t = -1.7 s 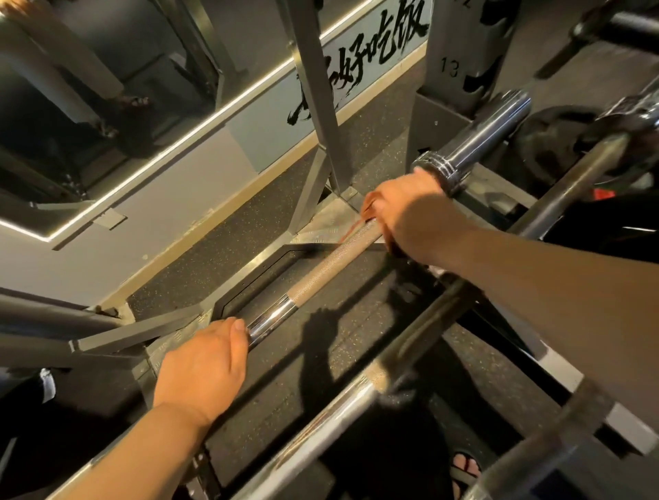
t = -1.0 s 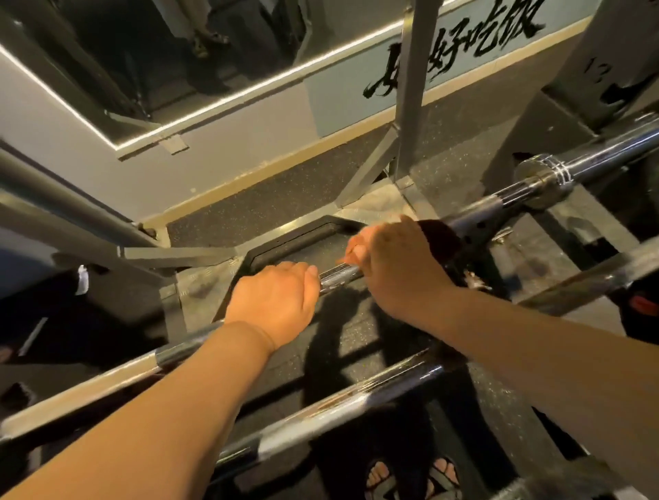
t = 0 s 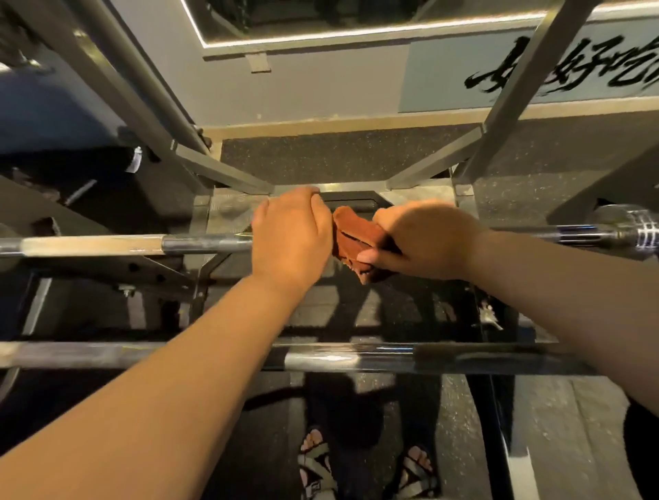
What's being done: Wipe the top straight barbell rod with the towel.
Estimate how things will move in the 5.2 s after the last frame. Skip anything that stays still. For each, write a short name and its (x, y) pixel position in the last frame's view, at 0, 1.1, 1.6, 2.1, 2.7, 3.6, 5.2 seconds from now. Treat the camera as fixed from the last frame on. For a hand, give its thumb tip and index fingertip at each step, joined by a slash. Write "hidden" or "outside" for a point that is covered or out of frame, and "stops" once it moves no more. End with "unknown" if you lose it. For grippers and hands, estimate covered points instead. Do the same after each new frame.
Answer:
orange-red towel: (360, 243) (385, 250) (388, 248) (300, 235) (276, 234) (197, 241) (257, 242)
left hand: (314, 194)/(318, 202) (363, 221)/(360, 227) (369, 236)/(363, 224) (314, 217)/(273, 207) (303, 223)/(256, 227) (230, 225)/(178, 246) (295, 237)/(258, 256)
right hand: (358, 252)/(386, 241) (378, 199)/(372, 208) (384, 202)/(374, 209) (334, 209)/(336, 199) (354, 200)/(347, 196) (356, 202)/(351, 195) (396, 202)/(374, 193)

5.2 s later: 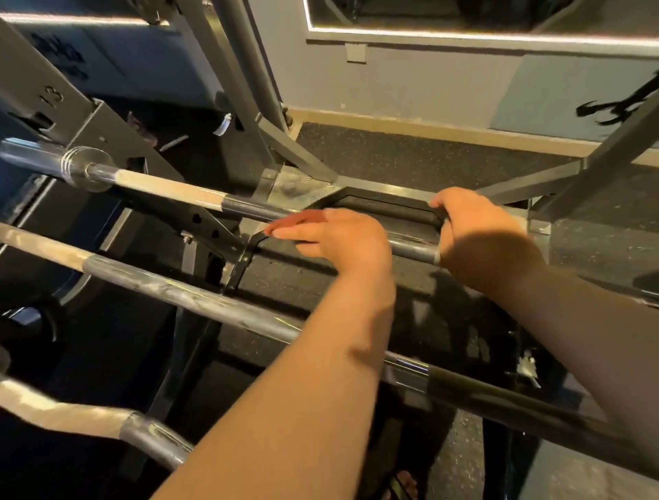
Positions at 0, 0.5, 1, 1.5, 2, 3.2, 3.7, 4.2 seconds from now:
orange-red towel: (305, 222) (360, 231) (385, 246) (267, 204) (246, 203) (197, 192) (172, 188) (213, 207)
left hand: (342, 226)/(303, 235) (395, 229)/(337, 231) (359, 254)/(342, 257) (308, 202)/(254, 199) (284, 200)/(234, 192) (227, 186)/(179, 185) (190, 180)/(161, 186) (250, 185)/(244, 170)
right hand: (455, 217)/(434, 202) (456, 214)/(440, 203) (426, 222)/(438, 204) (412, 221)/(420, 218) (407, 221)/(416, 228) (299, 230)/(286, 210) (315, 207)/(324, 206) (329, 200)/(324, 196)

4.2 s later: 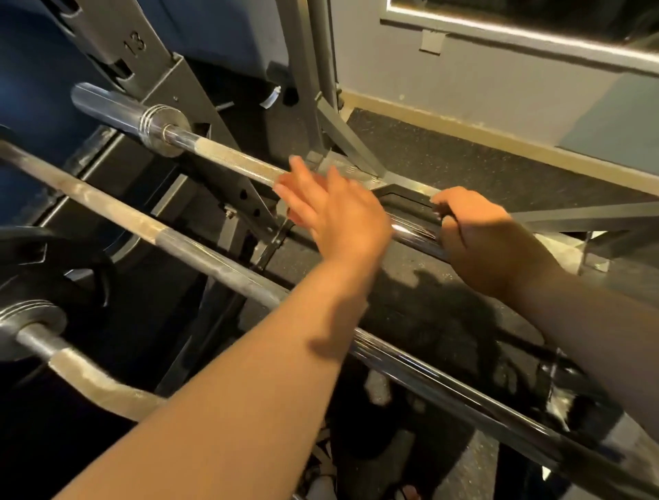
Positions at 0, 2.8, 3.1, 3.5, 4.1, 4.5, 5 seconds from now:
orange-red towel: (303, 198) (237, 159) (233, 159) (187, 138) (216, 155) (253, 171) (252, 160)
left hand: (352, 181)/(343, 162) (265, 155)/(225, 154) (258, 162)/(234, 167) (185, 117)/(185, 148) (210, 129)/(201, 131) (259, 164)/(238, 173) (285, 164)/(248, 136)
right hand: (444, 214)/(430, 207) (320, 178)/(332, 192) (319, 176)/(336, 194) (321, 177)/(336, 200) (322, 179)/(338, 182) (317, 176)/(339, 173) (325, 179)/(338, 175)

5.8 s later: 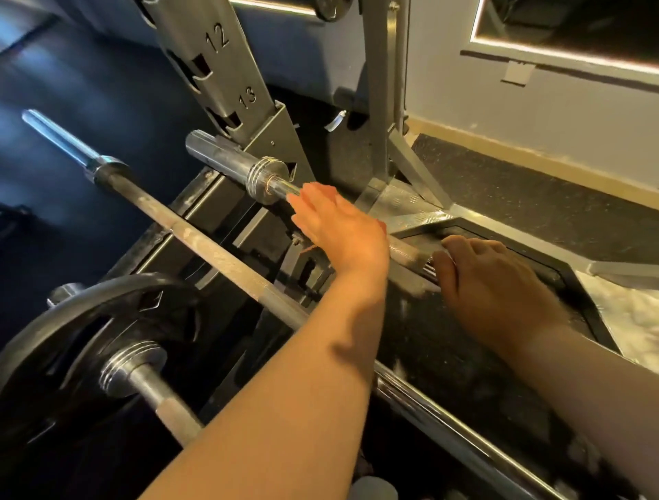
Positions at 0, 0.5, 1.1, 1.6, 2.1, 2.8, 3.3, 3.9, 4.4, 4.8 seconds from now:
orange-red towel: (321, 204) (307, 197) (324, 211) (327, 211) (313, 203) (290, 184) (294, 180) (275, 192) (321, 206) (296, 194)
left hand: (336, 203)/(315, 190) (308, 187)/(271, 197) (346, 207)/(304, 207) (340, 210)/(305, 213) (322, 188)/(321, 183) (305, 186)/(293, 170) (314, 182)/(290, 172) (309, 177)/(310, 165) (283, 183)/(301, 195) (299, 184)/(276, 178)
right hand: (438, 256)/(440, 258) (439, 260)/(437, 247) (395, 254)/(397, 254) (382, 259)/(391, 260) (390, 239)/(400, 261) (390, 246)/(396, 253) stops

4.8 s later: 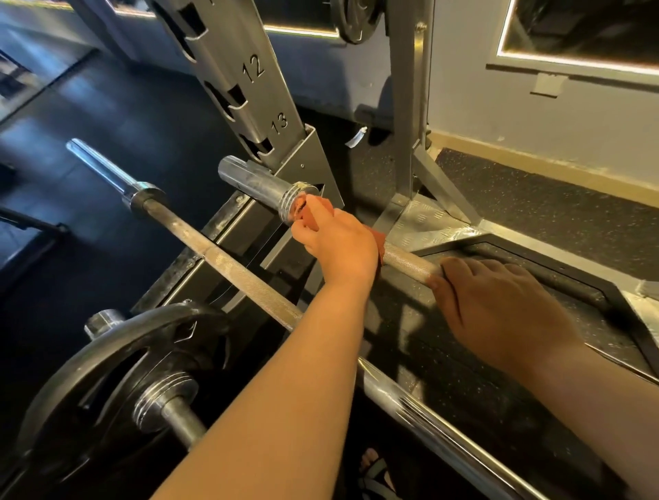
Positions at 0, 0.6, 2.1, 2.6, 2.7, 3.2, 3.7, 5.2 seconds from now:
orange-red towel: (329, 219) (333, 225) (327, 231) (322, 226) (322, 225) (360, 254) (340, 238) (293, 213)
left hand: (334, 210)/(309, 203) (336, 219)/(310, 201) (379, 224)/(383, 219) (391, 234)/(388, 243) (360, 210)/(361, 227) (365, 221)/(367, 220) (351, 224)/(353, 230) (283, 179)/(293, 186)
right hand: (436, 271)/(442, 283) (434, 273)/(444, 285) (433, 280)/(440, 285) (433, 279)/(442, 284) (435, 279)/(445, 286) (437, 275)/(444, 279) (434, 273)/(440, 273) (336, 205)/(362, 222)

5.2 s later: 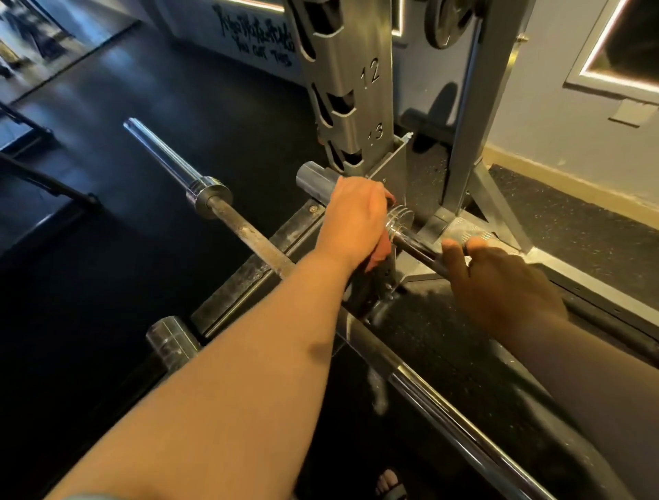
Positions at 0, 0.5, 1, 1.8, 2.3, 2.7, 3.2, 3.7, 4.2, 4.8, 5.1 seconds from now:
orange-red towel: (379, 235) (373, 230) (371, 232) (374, 237) (339, 208) (335, 181) (331, 195) (335, 189) (337, 199) (363, 220) (357, 209)
left hand: (375, 197)/(382, 205) (382, 205)/(382, 209) (372, 200)/(384, 206) (372, 230)/(385, 211) (336, 179)/(343, 179) (337, 193)/(324, 182) (364, 215)/(355, 217) (365, 210)/(342, 194) (393, 207)/(403, 196) (368, 214)/(384, 196) (392, 210)/(401, 200)
right hand: (447, 240)/(458, 256) (468, 242)/(463, 238) (451, 247)/(460, 252) (427, 242)/(438, 235) (431, 233)/(445, 241) unknown

